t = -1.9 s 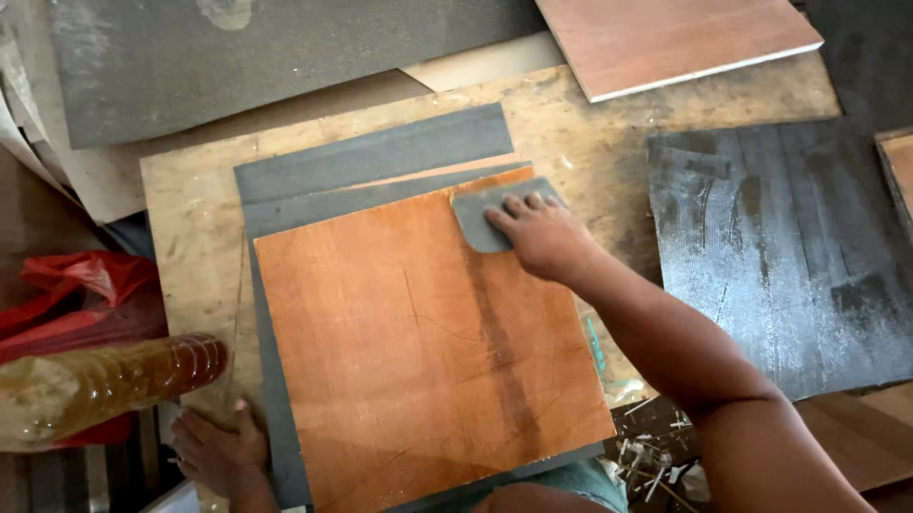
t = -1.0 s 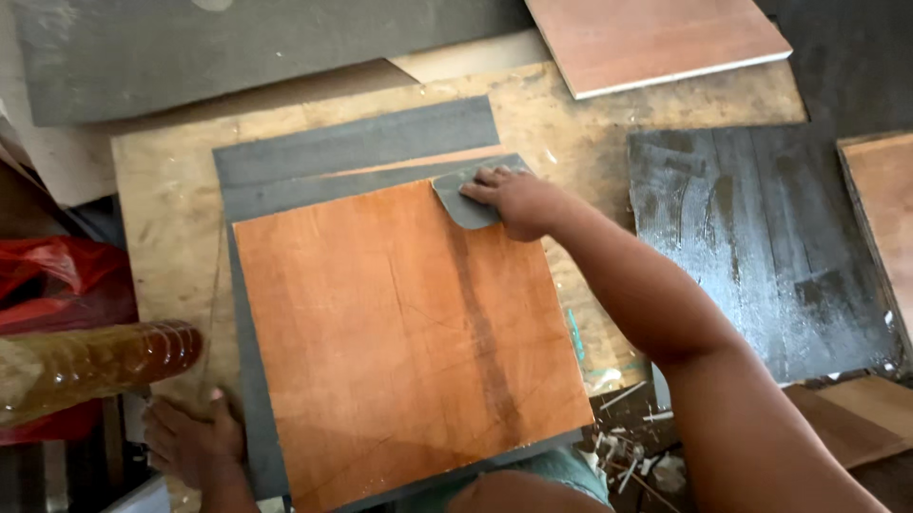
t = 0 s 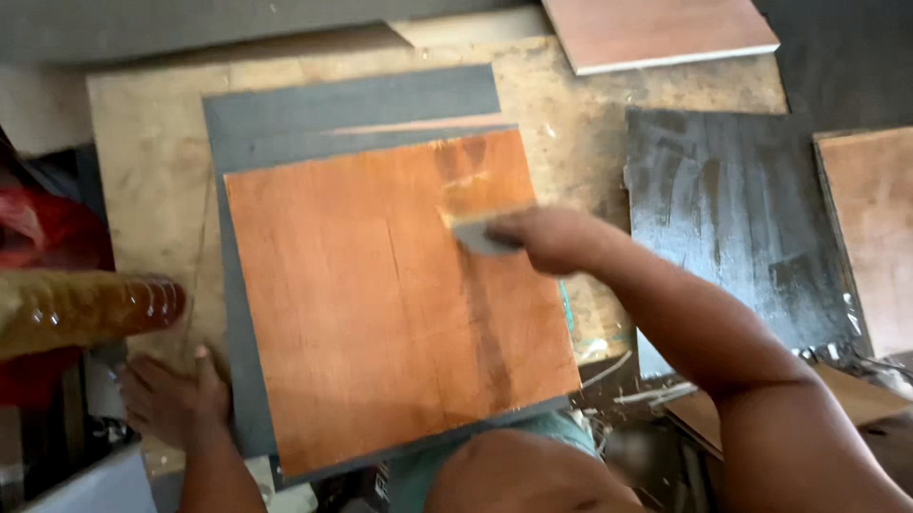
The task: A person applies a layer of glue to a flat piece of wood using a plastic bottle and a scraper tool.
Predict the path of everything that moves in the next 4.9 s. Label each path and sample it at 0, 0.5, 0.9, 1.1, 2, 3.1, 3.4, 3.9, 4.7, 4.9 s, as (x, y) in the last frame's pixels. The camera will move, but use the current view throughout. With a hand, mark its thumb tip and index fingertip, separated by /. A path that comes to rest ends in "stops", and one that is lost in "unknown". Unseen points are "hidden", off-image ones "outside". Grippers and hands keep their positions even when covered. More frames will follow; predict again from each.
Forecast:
gray flat glue scraper: (492, 232) (520, 258) (515, 295) (499, 281) (539, 355) (532, 369) (548, 405) (493, 312) (423, 172) (426, 181)
right hand: (532, 243)/(483, 224) (554, 280)/(499, 263) (578, 314)/(513, 288) (539, 312)/(483, 274) (578, 392)/(528, 349) (573, 400)/(518, 363) (583, 439)/(532, 401) (554, 346)/(495, 301) (447, 212)/(412, 164) (453, 216)/(423, 187)

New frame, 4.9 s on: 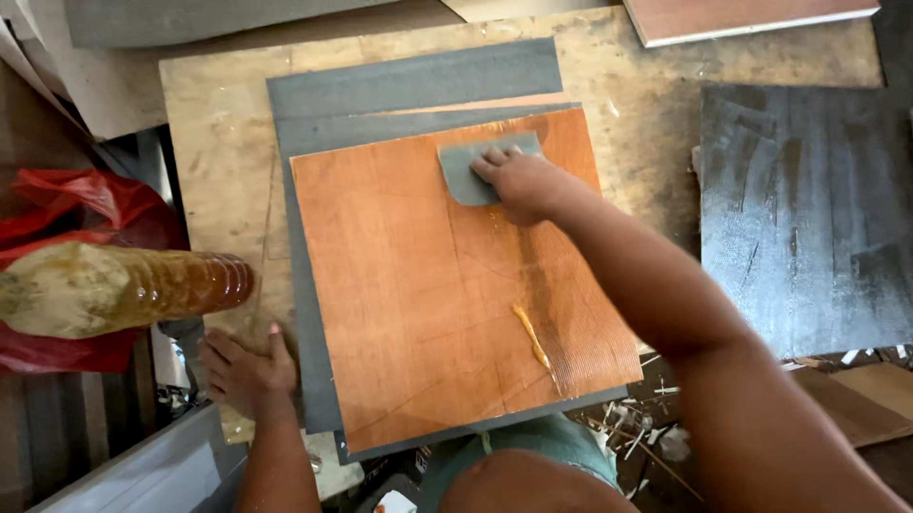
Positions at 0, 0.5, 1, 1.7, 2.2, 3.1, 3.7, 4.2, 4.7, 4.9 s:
gray flat glue scraper: (486, 167) (493, 180) (525, 298) (559, 453) (452, 202) (436, 164) (443, 178) (440, 161) (466, 276) (481, 346)
right hand: (514, 203)/(483, 173) (529, 208)/(482, 176) (558, 330)/(513, 295) (595, 476)/(539, 437) (483, 238)/(441, 191) (462, 200)/(424, 156) (484, 201)/(434, 168) (464, 185)/(425, 152) (501, 307)/(457, 271) (512, 381)/(469, 334)

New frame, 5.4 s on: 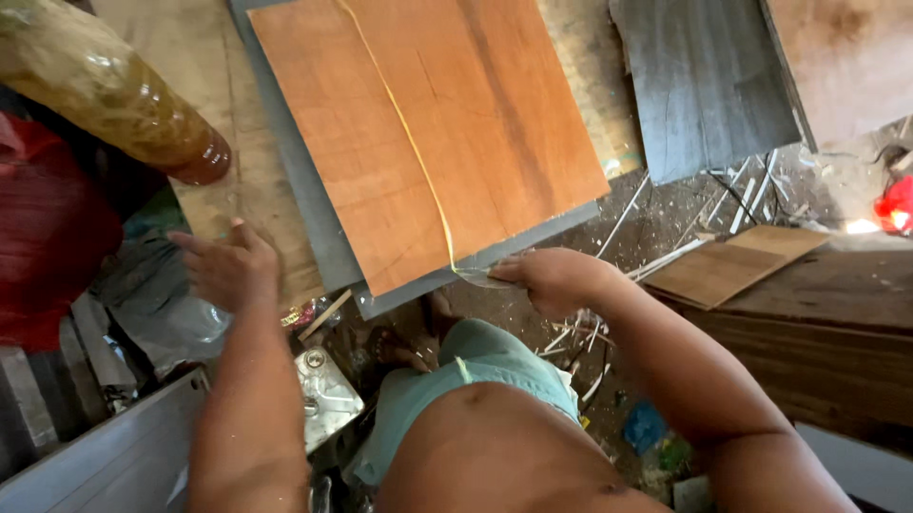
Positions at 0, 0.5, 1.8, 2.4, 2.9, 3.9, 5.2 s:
gray flat glue scraper: (492, 276) (373, 56) (334, 18) (364, 63) (436, 225) (328, 53) (291, 39)
right hand: (537, 286)/(484, 268) (411, 93)/(365, 49) (375, 45)/(326, 11) (393, 85)/(347, 68) (464, 244)/(415, 222) (371, 88)/(320, 49) (338, 65)/(302, 48)

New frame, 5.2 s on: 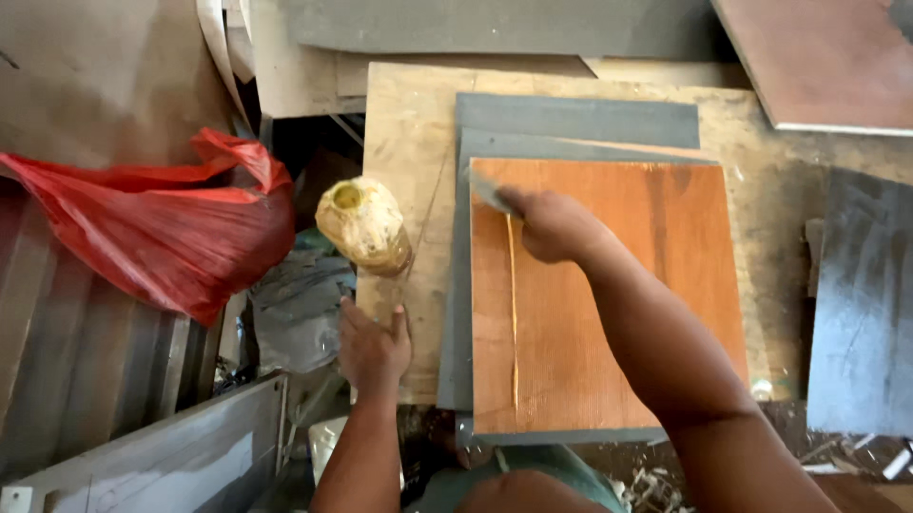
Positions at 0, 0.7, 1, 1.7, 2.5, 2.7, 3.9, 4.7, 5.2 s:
gray flat glue scraper: (495, 195) (500, 237) (498, 280) (520, 267) (524, 364) (563, 272) (524, 306) (522, 433) (515, 422)
right hand: (526, 228)/(500, 201) (512, 265)/(477, 233) (528, 312)/(491, 274) (515, 306)/(505, 256) (536, 392)/(529, 362) (573, 314)/(557, 262) (524, 348)/(513, 297) (544, 466)/(511, 409) (525, 469)/(495, 408)

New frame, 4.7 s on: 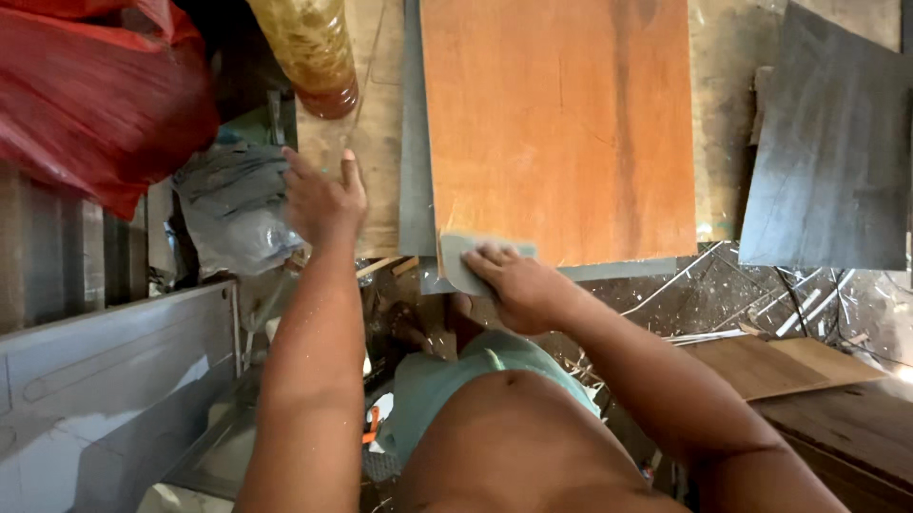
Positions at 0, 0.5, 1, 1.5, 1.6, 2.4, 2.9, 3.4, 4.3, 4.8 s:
gray flat glue scraper: (482, 264) (474, 259) (503, 271) (506, 234) (502, 251) (624, 280) (771, 279) (835, 204) outside outside
left hand: (346, 155)/(284, 153) (345, 156)/(281, 153) (345, 156)/(284, 154) (341, 156)/(282, 153) (340, 157)/(280, 152) (380, 407)/(359, 419) (287, 341)/(275, 338) (303, 167)/(245, 147) (346, 34)/outside (348, 36)/outside
right hand: (504, 290)/(470, 244) (485, 301)/(453, 248) (539, 291)/(492, 265) (530, 269)/(485, 239) (533, 280)/(480, 255) (666, 293)/(605, 299) (795, 301)/(785, 299) (842, 244)/(854, 204) outside outside

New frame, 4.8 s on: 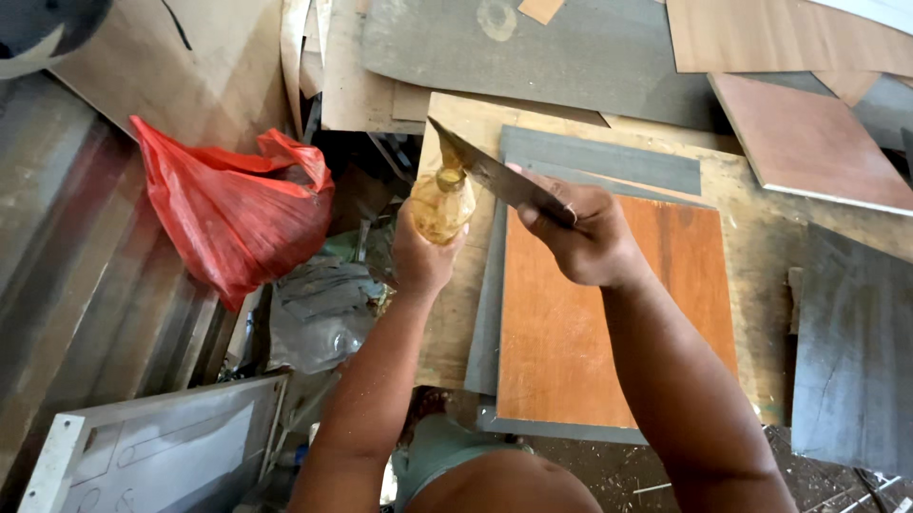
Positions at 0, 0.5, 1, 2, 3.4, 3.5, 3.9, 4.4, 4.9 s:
gray flat glue scraper: (499, 175) (492, 187) (500, 186) (521, 170) (593, 192) (638, 110) (442, 163) (414, 167) (390, 156)
left hand: (466, 226)/(417, 196) (466, 228)/(418, 197) (467, 228)/(418, 196) (466, 231)/(415, 195) (468, 233)/(414, 192) (470, 233)/(411, 192) (466, 267)/(393, 220) (482, 340)/(464, 319) (523, 337)/(488, 336)
right hand: (521, 215)/(507, 178) (505, 224)/(491, 190) (505, 224)/(495, 191) (551, 208)/(518, 183) (606, 224)/(581, 199) (626, 187)/(629, 181) (481, 198)/(443, 175) (471, 267)/(458, 189) (757, 391)/(742, 408)

